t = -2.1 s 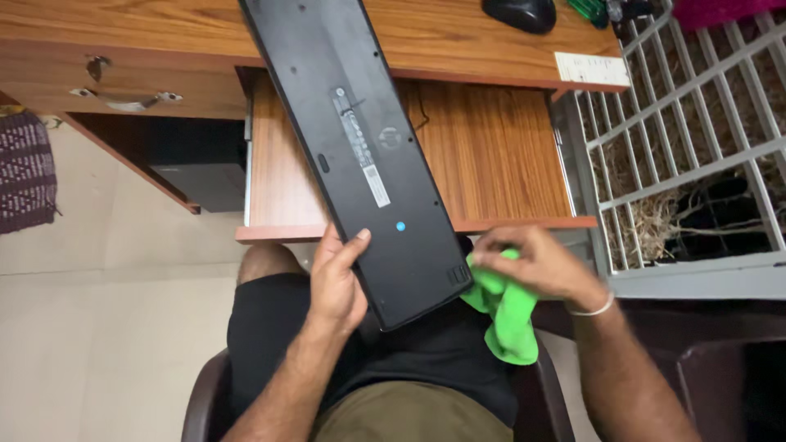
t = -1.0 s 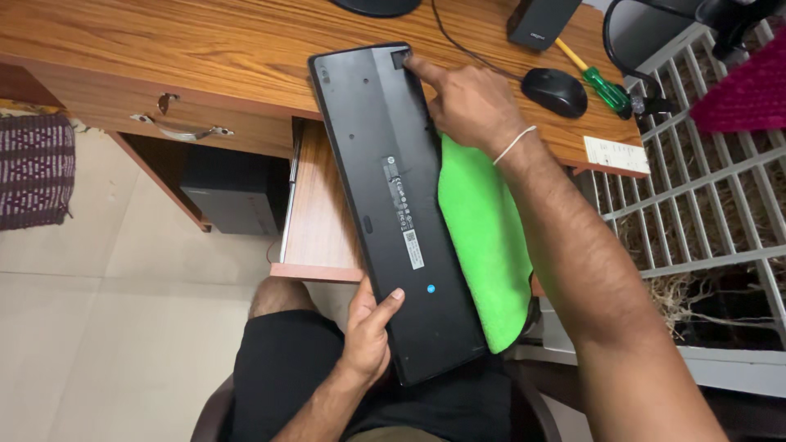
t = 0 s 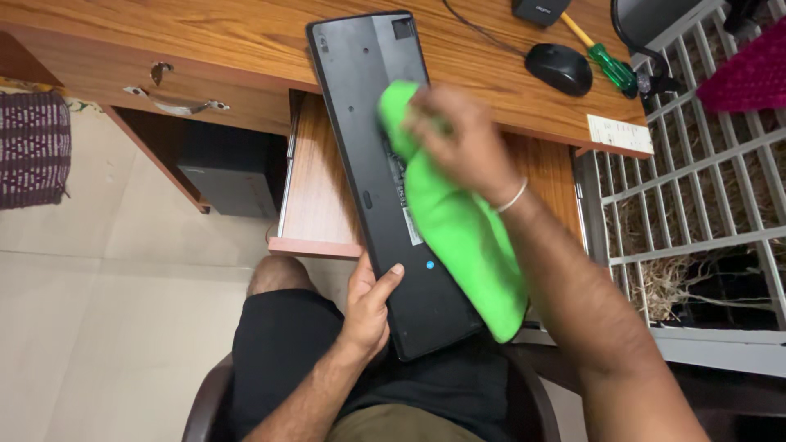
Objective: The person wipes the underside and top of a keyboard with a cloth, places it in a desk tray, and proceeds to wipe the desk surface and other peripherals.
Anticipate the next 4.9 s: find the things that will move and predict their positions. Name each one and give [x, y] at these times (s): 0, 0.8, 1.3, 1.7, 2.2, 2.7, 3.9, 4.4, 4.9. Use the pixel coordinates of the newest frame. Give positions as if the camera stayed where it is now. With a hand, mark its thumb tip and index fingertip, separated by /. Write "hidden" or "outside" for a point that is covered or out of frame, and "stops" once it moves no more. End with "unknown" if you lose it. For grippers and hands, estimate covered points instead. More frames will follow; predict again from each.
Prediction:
black keyboard: [391, 190] [401, 167] [402, 166] [401, 163] [398, 160] [389, 173] [388, 161] [375, 169] [374, 160]
green and grey cloth: [464, 227] [468, 253] [469, 256] [467, 256] [466, 258] [462, 227] [474, 273] [462, 251] [455, 249]
right hand: [409, 121]/[415, 101] [421, 203]/[372, 200] [418, 206]/[371, 195] [415, 206]/[370, 193] [417, 221]/[377, 210] [402, 152]/[392, 105] [441, 286]/[420, 266] [407, 178]/[391, 143] [399, 229]/[370, 201]

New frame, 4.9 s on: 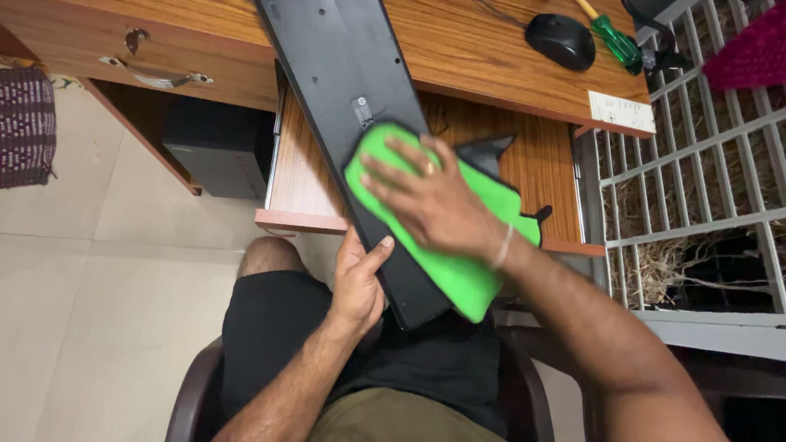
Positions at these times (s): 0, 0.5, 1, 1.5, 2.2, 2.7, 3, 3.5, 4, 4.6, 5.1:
black keyboard: [366, 138] [382, 139] [379, 139] [378, 139] [345, 140] [374, 143] [378, 149] [376, 140] [380, 146] [388, 135] [466, 97]
green and grey cloth: [448, 227] [477, 279] [503, 287] [490, 268] [415, 186] [384, 175] [389, 182] [446, 236] [503, 302] [532, 285] [548, 265]
left hand: [390, 241]/[385, 209] [382, 228]/[392, 206] [387, 229]/[388, 204] [385, 229]/[385, 202] [396, 234]/[394, 208] [396, 238]/[388, 207] [396, 236]/[389, 207] [392, 230]/[388, 202] [395, 231]/[390, 204] [406, 229]/[397, 200] [438, 203]/[438, 162]
right hand: [391, 208]/[361, 179] [421, 322]/[397, 300] [493, 271]/[482, 246] [427, 261]/[407, 231] [359, 49]/outside [286, 61]/[262, 10] [300, 84]/[280, 39] [395, 204]/[374, 168] [499, 293]/[480, 270] [552, 241]/[560, 233] [589, 220]/[585, 215]

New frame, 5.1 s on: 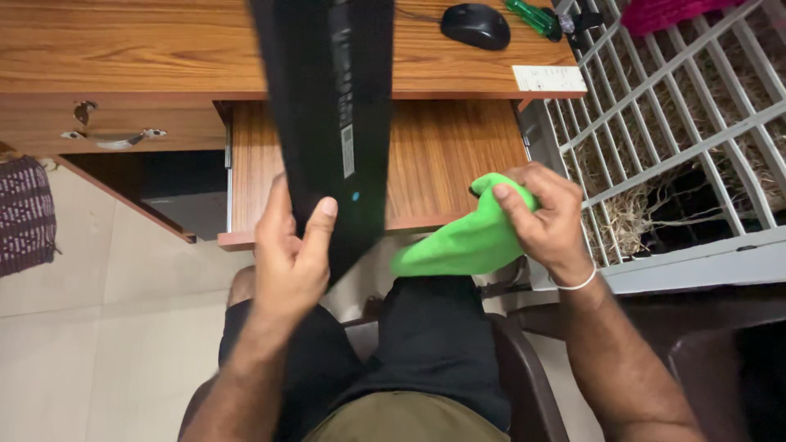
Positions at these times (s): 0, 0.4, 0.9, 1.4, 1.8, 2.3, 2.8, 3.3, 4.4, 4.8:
black keyboard: [332, 98] [430, 101] [415, 155] [389, 160] [386, 167] [384, 184] stops
green and grey cloth: [473, 237] [501, 232] [521, 245] [498, 250] [504, 253] [646, 220] [492, 219] [485, 212] [482, 210] [479, 214]
left hand: [331, 201]/[325, 164] [322, 186]/[354, 128] [351, 203]/[376, 168] [351, 207]/[369, 164] [360, 222]/[362, 184] [381, 250]/[359, 183] [379, 243]/[357, 185] stops
right hand: [498, 186]/[497, 181] [558, 164]/[557, 163] [573, 180]/[615, 145] [518, 181]/[534, 157] [526, 188]/[536, 168] [747, 137]/[756, 115] [447, 149]/[454, 135] [438, 169]/[424, 165] [440, 152]/[431, 150] [440, 169]/[422, 165]

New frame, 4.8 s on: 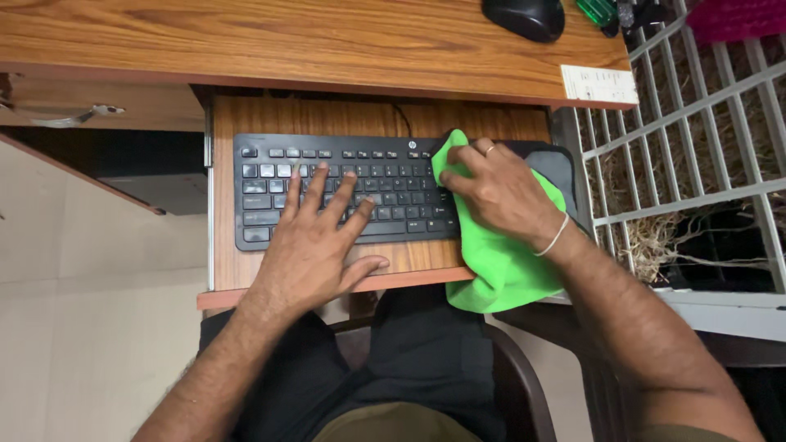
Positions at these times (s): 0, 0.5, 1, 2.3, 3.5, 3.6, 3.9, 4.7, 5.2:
green and grey cloth: [504, 239] [501, 239] [505, 240] [455, 238] [518, 238] [523, 240] [519, 241] [429, 247] [356, 244]
left hand: [386, 265]/[368, 201] [382, 263]/[365, 201] [384, 263]/[369, 202] [378, 255]/[362, 200] [331, 230]/[258, 169] [327, 224]/[257, 179] [313, 209]/[247, 174] [252, 195]/[195, 153] [210, 190]/[168, 151]
right hand: [464, 183]/[443, 176] [463, 188]/[441, 178] [458, 187]/[441, 174] [381, 182]/[362, 146] [535, 182]/[530, 149] [540, 183]/[534, 150] [536, 180]/[530, 150] [355, 200]/[324, 167] [262, 195]/[231, 164]

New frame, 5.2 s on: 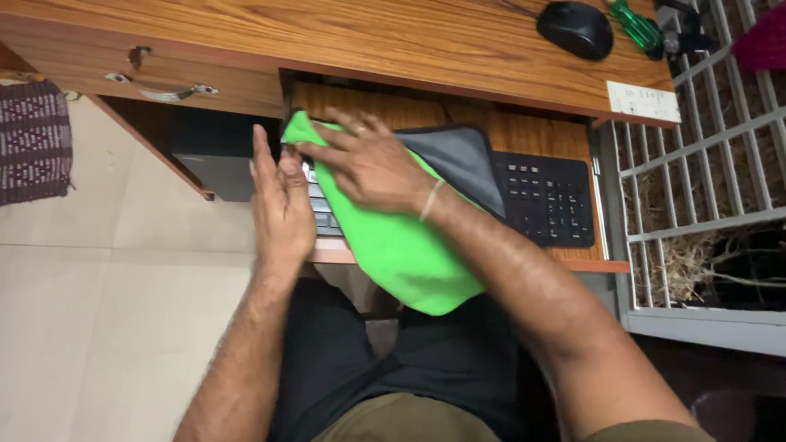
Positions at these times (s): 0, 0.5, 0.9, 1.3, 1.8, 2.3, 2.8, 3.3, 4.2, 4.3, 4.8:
green and grey cloth: [405, 227] [407, 220] [408, 215] [417, 215] stops
left hand: [293, 160]/[254, 125] [286, 158]/[244, 132] [298, 162]/[245, 134] [297, 161]/[283, 140] [309, 149]/[313, 151] [313, 148]/[311, 151] [311, 146]/[310, 151] [312, 146]/[310, 152] [312, 145]/[309, 151] [310, 144]/[309, 151] [318, 142]/[307, 150]
right hand: [327, 173]/[302, 143] [349, 170]/[310, 128] [339, 163]/[312, 139] [365, 140]/[344, 120] [364, 145]/[348, 126] stops

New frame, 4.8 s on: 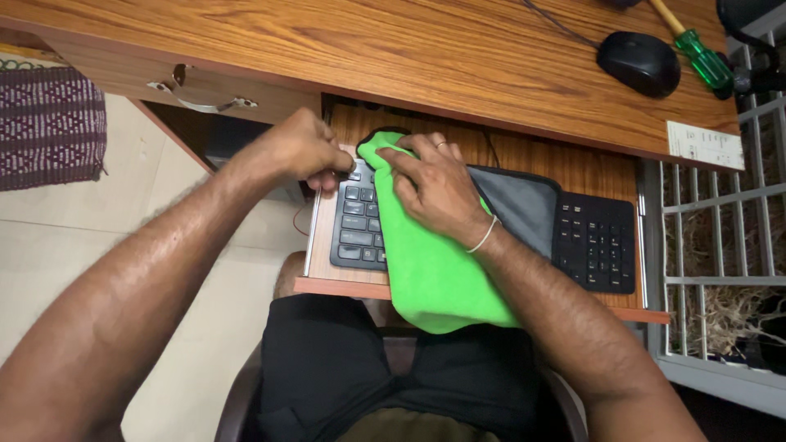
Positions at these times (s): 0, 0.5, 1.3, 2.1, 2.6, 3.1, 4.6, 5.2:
left hand: [349, 162]/[337, 169] [347, 164]/[339, 167] [350, 164]/[344, 169] [348, 160]/[343, 167] [338, 164]/[337, 170] [339, 167]/[336, 169] [337, 160]/[336, 173] [325, 165]/[332, 173]
right hand: [401, 175]/[382, 151] [401, 175]/[382, 150] [400, 175]/[382, 152] [399, 177]/[382, 152] [400, 181]/[381, 154] [399, 178]/[381, 154] [388, 180]/[355, 165] [390, 177]/[342, 170]

